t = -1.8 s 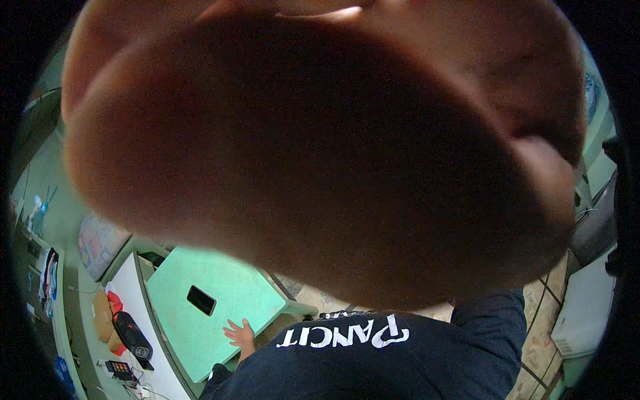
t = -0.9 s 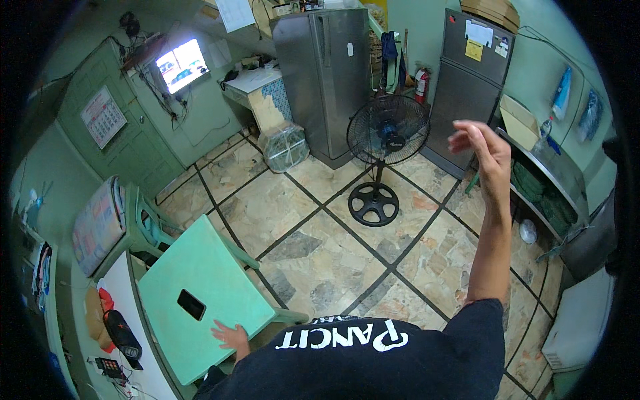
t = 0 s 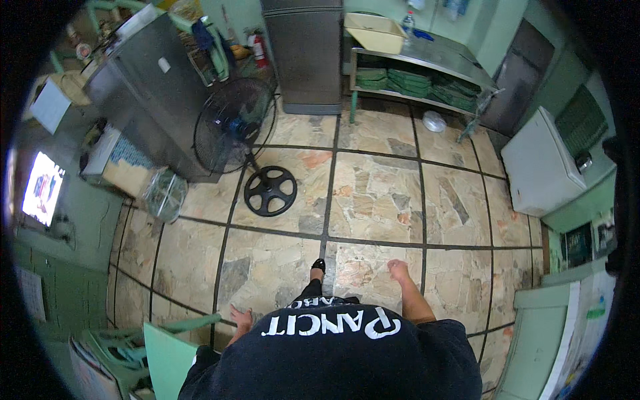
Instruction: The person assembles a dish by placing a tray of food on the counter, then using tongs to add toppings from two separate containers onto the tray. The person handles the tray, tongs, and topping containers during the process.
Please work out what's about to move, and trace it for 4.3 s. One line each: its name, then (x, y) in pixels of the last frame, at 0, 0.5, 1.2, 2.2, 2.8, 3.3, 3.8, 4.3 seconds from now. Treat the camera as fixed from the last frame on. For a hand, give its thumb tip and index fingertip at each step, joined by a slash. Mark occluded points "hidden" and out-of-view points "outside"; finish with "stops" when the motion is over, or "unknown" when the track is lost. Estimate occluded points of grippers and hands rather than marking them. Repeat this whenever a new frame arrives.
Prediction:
left hand: (250, 311)/(227, 303) (259, 253)/(257, 250) (293, 213)/(294, 215) (379, 196)/(379, 196) (444, 170)/(442, 173) (440, 171)/(437, 173) (489, 206)/(484, 207) (489, 254)/(487, 255)
right hand: (387, 264)/(387, 264) (358, 264)/(362, 265) (389, 295)/(389, 297) (449, 273)/(446, 275) (462, 259)/(457, 264) (483, 253)/(477, 256) (448, 268)/(440, 266) (459, 300)/(453, 300)

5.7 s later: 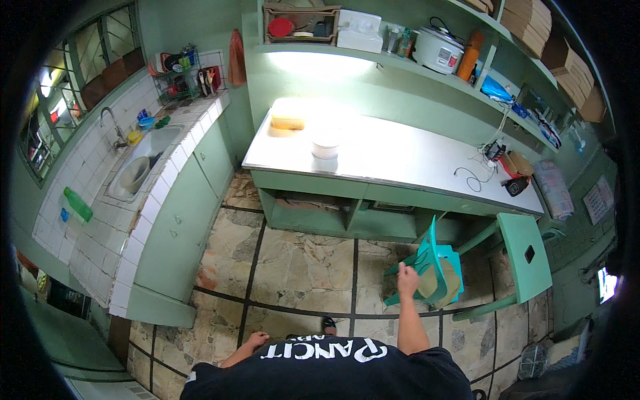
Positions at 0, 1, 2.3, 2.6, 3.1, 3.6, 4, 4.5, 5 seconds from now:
left hand: (268, 336)/(267, 334) (288, 330)/(288, 333) (284, 328)/(288, 333) (276, 345)/(277, 348) (250, 375)/(253, 374) (123, 334)/(121, 331) (89, 292)/(90, 295) (90, 287)/(96, 290) (81, 274)/(87, 277)
right hand: (401, 265)/(402, 275) (432, 248)/(435, 258) (429, 244)/(439, 235) (356, 224)/(356, 208) (235, 298)/(230, 297) (134, 236)/(135, 238) (114, 243)/(116, 244) (110, 240)/(112, 244) (106, 236)/(111, 239)

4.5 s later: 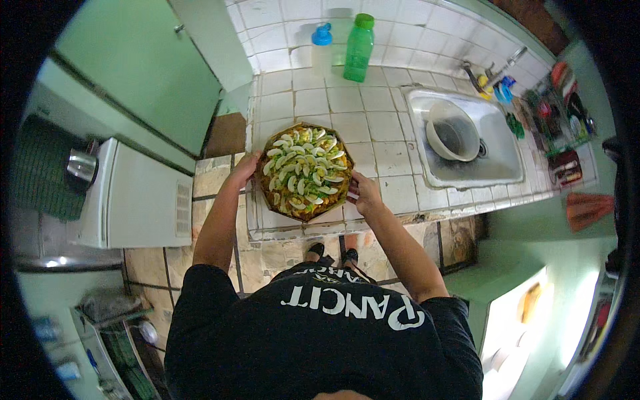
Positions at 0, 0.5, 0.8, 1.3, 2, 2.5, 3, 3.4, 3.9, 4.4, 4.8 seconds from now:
octagonal tray of noodles with egg slices: (304, 172) (307, 169) (298, 169) (287, 164) (314, 186) (306, 179) stops
round translucent plastic lid: (506, 358) (506, 358) (506, 358) (506, 358) (506, 358) (506, 358) (352, 258) (375, 327) (361, 325) (344, 314) (344, 314)
left hand: (258, 151)/(262, 156) (263, 141)/(268, 144) (265, 123)/(274, 129) (297, 114)/(296, 125) (354, 158)/(353, 163) (342, 140)/(347, 149) (324, 117)/(331, 124) (321, 110)/(326, 115) (290, 126)/(291, 129) (293, 140)/(311, 145) (291, 148)/(309, 155)
right hand: (351, 170)/(347, 175) (358, 180)/(356, 181) (349, 201)/(353, 197) (292, 222)/(304, 219) (283, 221)/(291, 222) (308, 234)/(309, 240) (331, 238)/(336, 242) (346, 316)/(351, 325) (339, 324)/(336, 327) (377, 278)/(377, 294) (418, 238)/(429, 249)

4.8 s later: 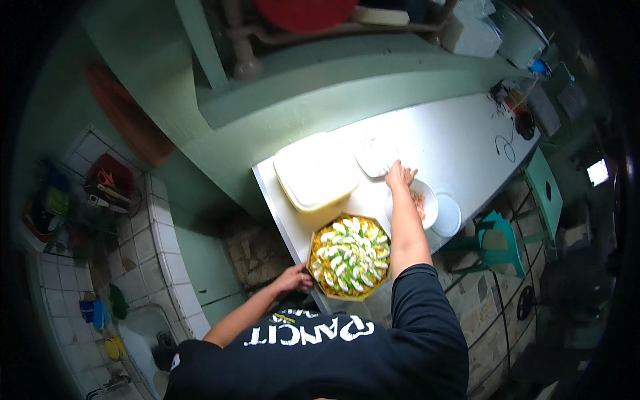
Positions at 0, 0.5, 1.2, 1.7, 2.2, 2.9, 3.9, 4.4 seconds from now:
metal tongs: (398, 171) (401, 165) (404, 266) (333, 278) (335, 274) (332, 271) (408, 218) (407, 210)
left hand: (309, 278)/(312, 263) (303, 275)/(306, 264) (306, 273)/(307, 256) (258, 244)/(262, 239) (240, 275)/(243, 272) (243, 270)/(246, 268) (235, 275)/(237, 274) (241, 267)/(244, 265)
right hand: (391, 173)/(397, 166) (423, 163)/(420, 159) (385, 285)/(387, 285) (345, 299)/(351, 294) (345, 296)/(351, 292) (343, 291)/(348, 289) (412, 236)/(415, 236) (416, 220)/(418, 222)

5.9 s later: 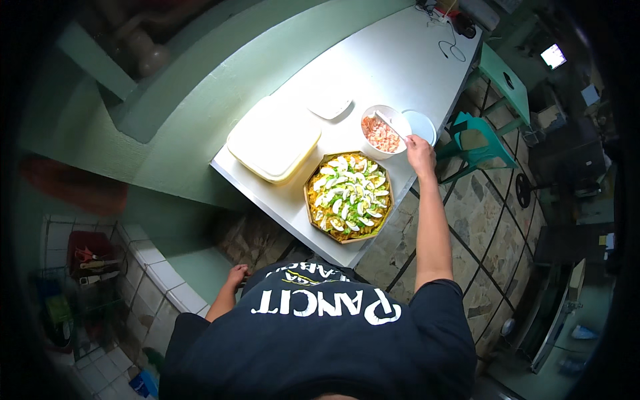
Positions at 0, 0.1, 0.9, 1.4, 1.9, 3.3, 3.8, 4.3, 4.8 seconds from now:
metal tongs: (392, 127) (393, 128) (381, 156) (388, 125) (397, 139) (397, 185) (414, 161) (404, 132) (403, 144)
left hand: (246, 266)/(247, 263) (247, 266)/(248, 264) (249, 258)/(250, 256) (245, 260)/(247, 257) (248, 258)/(249, 256) (248, 258)/(249, 256) (249, 252)/(250, 249) (246, 258)/(247, 256) (248, 254)/(250, 251)
right hand: (407, 137)/(408, 137) (409, 142)/(410, 141) (396, 177)/(396, 171) (398, 133)/(404, 136) (415, 150)/(418, 149) (415, 201)/(416, 198) (428, 176)/(428, 174) (413, 141)/(418, 143) (422, 152)/(425, 154)

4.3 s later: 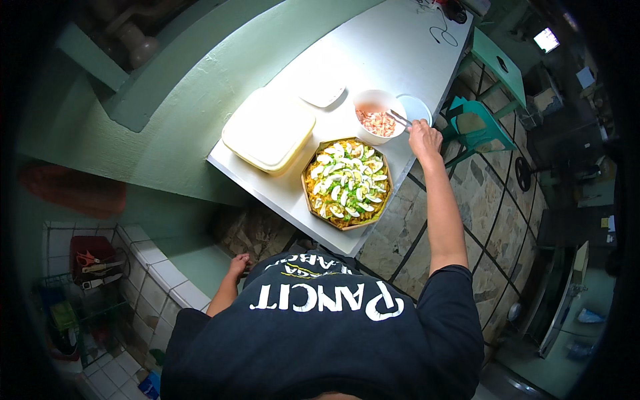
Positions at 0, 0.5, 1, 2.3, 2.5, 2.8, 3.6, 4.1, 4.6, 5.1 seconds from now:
metal tongs: (399, 119) (399, 130) (346, 199) (376, 120) (385, 121) (372, 123) (362, 220) (359, 225) (382, 218) (411, 166)
right hand: (409, 127)/(414, 129) (419, 137)/(421, 139) (369, 205)/(370, 203) (392, 127)/(394, 128) (402, 130)/(403, 131) (385, 128)/(389, 130) (385, 236)/(386, 227) (383, 238)/(384, 229) (402, 238)/(405, 228) (428, 188)/(429, 183)

